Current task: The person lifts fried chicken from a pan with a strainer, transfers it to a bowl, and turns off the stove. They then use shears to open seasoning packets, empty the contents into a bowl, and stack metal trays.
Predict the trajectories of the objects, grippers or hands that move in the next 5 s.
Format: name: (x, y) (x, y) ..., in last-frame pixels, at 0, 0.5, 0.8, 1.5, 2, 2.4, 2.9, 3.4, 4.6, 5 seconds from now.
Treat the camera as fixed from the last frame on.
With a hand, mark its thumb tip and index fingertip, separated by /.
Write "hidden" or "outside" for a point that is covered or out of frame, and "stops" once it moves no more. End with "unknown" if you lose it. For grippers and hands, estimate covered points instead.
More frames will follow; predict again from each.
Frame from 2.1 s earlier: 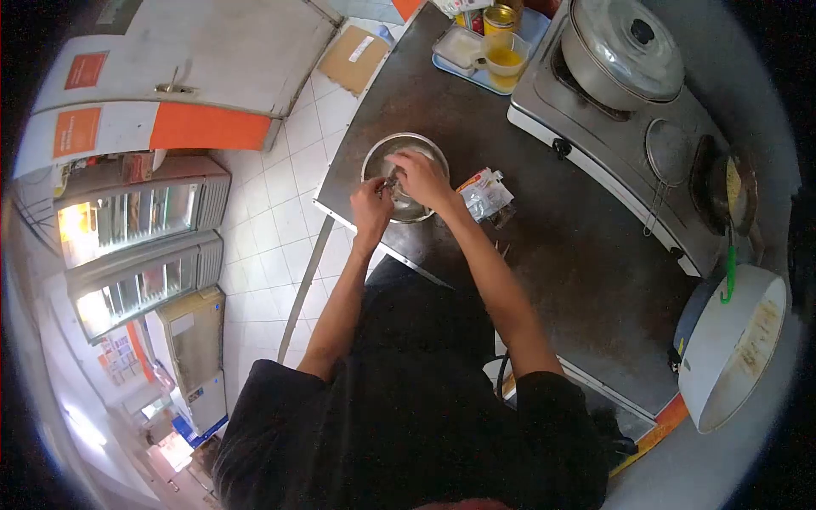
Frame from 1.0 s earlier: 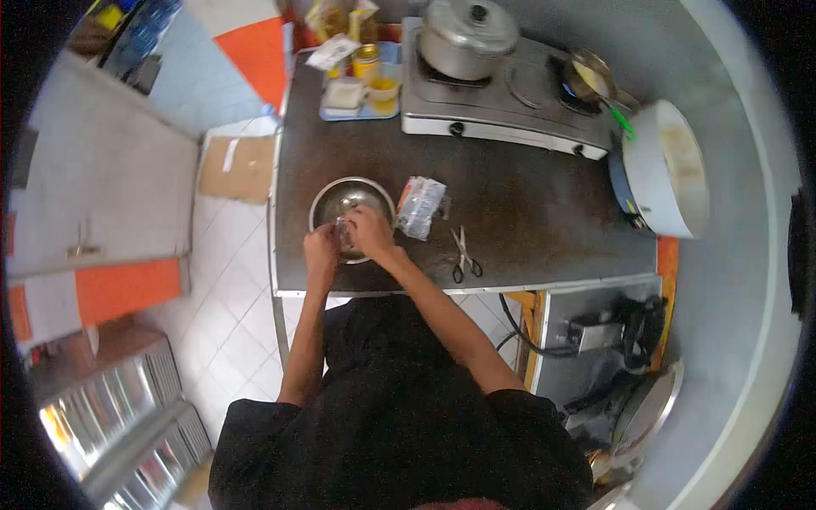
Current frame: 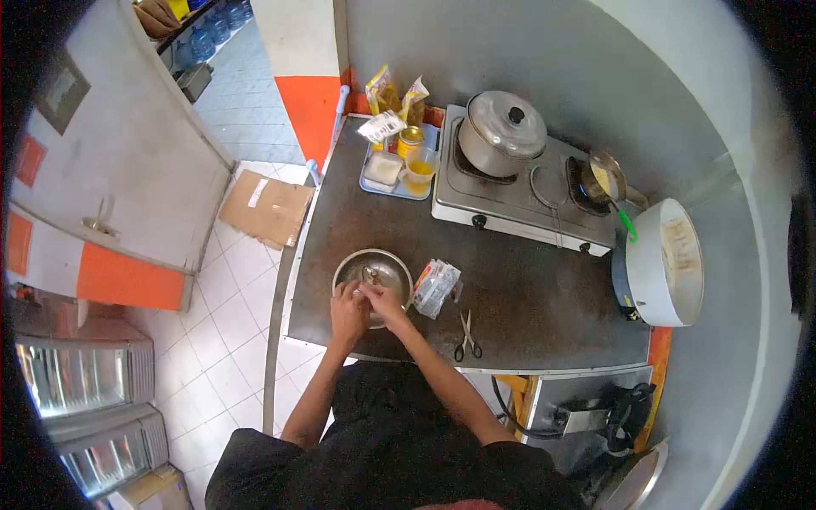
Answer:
white and red noodle wrapper: (435, 287) (435, 287) (441, 277) (437, 298) (435, 300) (436, 301) (438, 298) (438, 236) (445, 223) (445, 223)
silver seasoning powder sachet: (360, 293) (412, 275) (456, 258) (467, 264) (478, 268) (478, 266) hidden hidden hidden hidden
clear orange and black sauce sachet: (456, 291) (456, 291) (456, 291) hidden hidden hidden hidden (450, 287) (443, 310) (414, 331)
left hand: (365, 300)/(365, 294) (404, 310)/(403, 304) (451, 283)/(444, 252) (455, 294)/(454, 270) (461, 300)/(458, 277) (460, 302)/(459, 278) (462, 302)/(457, 275) (461, 240)/(443, 220) (446, 305)/(443, 304) (411, 330)/(411, 326)
right hand: (362, 288)/(361, 288) (423, 271)/(418, 268) (459, 253)/(459, 251) (463, 265)/(461, 262) (476, 273)/(474, 258) (484, 273)/(481, 256) (479, 281)/(474, 247) (464, 286)/(468, 271) (461, 302)/(458, 300) (426, 330)/(425, 324)

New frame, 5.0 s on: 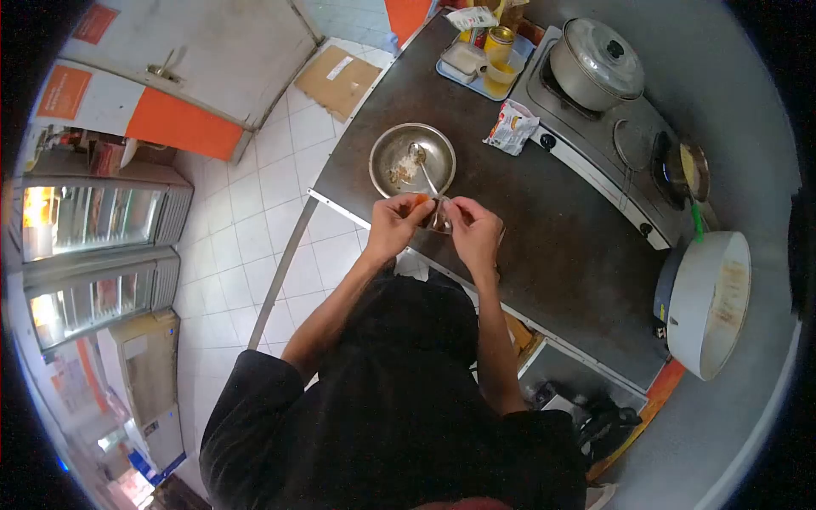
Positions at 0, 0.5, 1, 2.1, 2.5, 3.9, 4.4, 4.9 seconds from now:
clear orange and black sauce sachet: (435, 213) (349, 243) (309, 216) (436, 174) (440, 163) (399, 185) (406, 191) (462, 206)
black-handled scissors: (493, 252) (493, 252) (493, 252) (518, 241) (481, 241) (429, 213) (432, 210) (483, 208)
left hand: (428, 204)/(431, 202) (344, 227)/(353, 225) (285, 206)/(304, 208) (425, 180)/(417, 154) (432, 169)/(424, 139) (390, 193)/(405, 153) (399, 200)/(417, 167) (459, 206)/(485, 190)
right hand: (444, 209)/(446, 205) (348, 230)/(356, 224) (414, 248)/(420, 248) (517, 259)/(509, 244) (461, 256)/(489, 217) (402, 236)/(441, 211) (406, 233)/(445, 212) (459, 228)/(499, 215)

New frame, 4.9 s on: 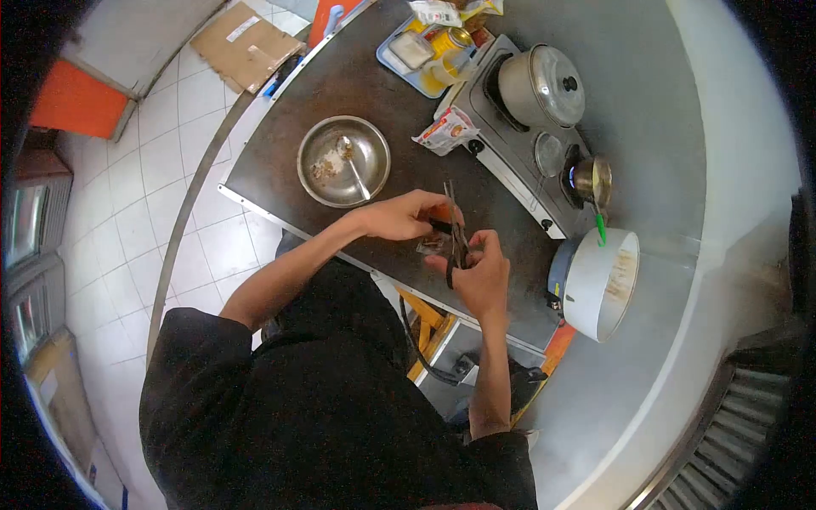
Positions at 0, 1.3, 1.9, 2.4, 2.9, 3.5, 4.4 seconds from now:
clear orange and black sauce sachet: (436, 235) (317, 169) (332, 167) (336, 171) (339, 176) (335, 167) (330, 166)
black-handled scissors: (455, 237) (428, 255) stops
left hand: (432, 234)/(460, 222) (314, 174)/(307, 163) (332, 180)/(333, 171) (335, 178)/(325, 176) (331, 186)/(334, 184) (337, 187)/(334, 168) (324, 176)/(328, 188)
right hand: (435, 257)/(473, 246) (328, 176)/(324, 179) (338, 169)/(328, 170) (320, 177)/(318, 178) (318, 174)/(310, 178) (332, 179)/(324, 181) (327, 175)/(317, 176)

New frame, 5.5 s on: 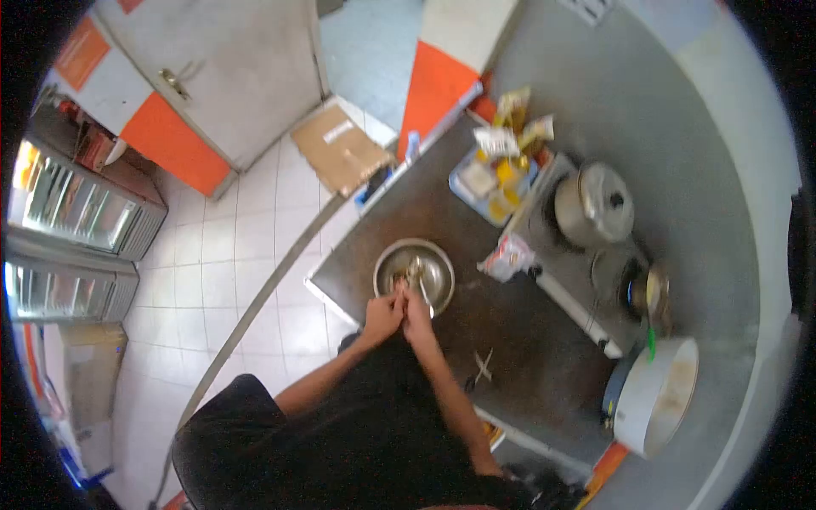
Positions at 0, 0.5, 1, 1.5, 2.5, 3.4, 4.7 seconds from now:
white and red noodle wrapper: (506, 259) (506, 259) (506, 259) (506, 259) (507, 264) (373, 311) (180, 482)
left hand: (404, 294)/(401, 302) (370, 304)/(376, 311) (330, 302)/(337, 304) (322, 273)/(325, 278) (514, 273)/(510, 247) (387, 326)/(374, 306) (189, 488)/(177, 489)
right hand: (407, 284)/(400, 285) (407, 284)/(410, 279) (397, 287)/(399, 284) (406, 294)/(408, 290) (524, 253)/(521, 249) (485, 293)/(488, 292) (181, 490)/(167, 487)

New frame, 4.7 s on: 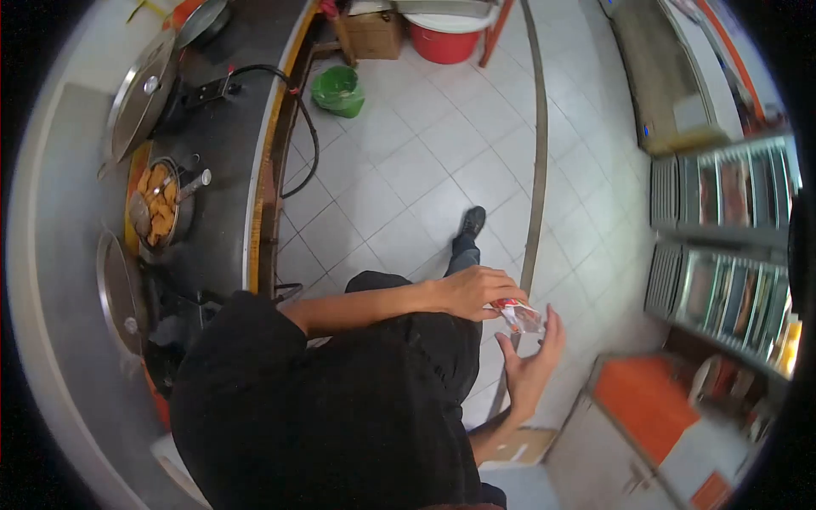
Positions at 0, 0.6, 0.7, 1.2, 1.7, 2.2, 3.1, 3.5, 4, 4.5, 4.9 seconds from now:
white and red noodle wrapper: (519, 315) (457, 79) (420, 63) (331, 58) hidden hidden hidden hidden hidden hidden hidden
left hand: (500, 312)/(524, 299) (379, 153)/(355, 139) (363, 186)/(340, 184) (400, 222)/(392, 231) (384, 158)/(378, 167) (355, 78)/(354, 87) (365, 61)/(373, 68) outside outside outside unknown
right hand: (512, 334)/(546, 311) (467, 74)/(467, 70) (425, 59)/(424, 55) (332, 58)/(334, 55) (337, 54)/(335, 58) outside unknown

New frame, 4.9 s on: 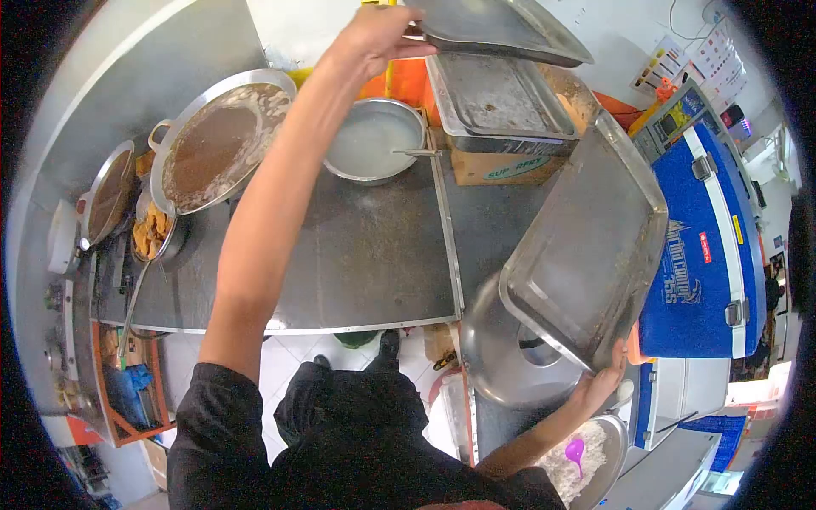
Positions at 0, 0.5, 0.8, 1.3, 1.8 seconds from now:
dull metal tray: (589, 249) (514, 125) (424, 125) (380, 145) (367, 128)
shiny metal tray: (497, 28) (363, 94) (291, 117) (384, 235) (371, 224)
stained metal tray: (497, 97) (497, 97) (497, 97) (497, 97) (493, 81)
left hand: (417, 12)/(419, 18) (330, 153)/(330, 158) (323, 210)/(317, 215) (312, 235)/(307, 234) (310, 223)/(307, 225)
right hand: (623, 342)/(620, 335) (625, 197)/(619, 185) (534, 122)/(535, 135) (521, 109)/(529, 112) (581, 125)/(574, 123)

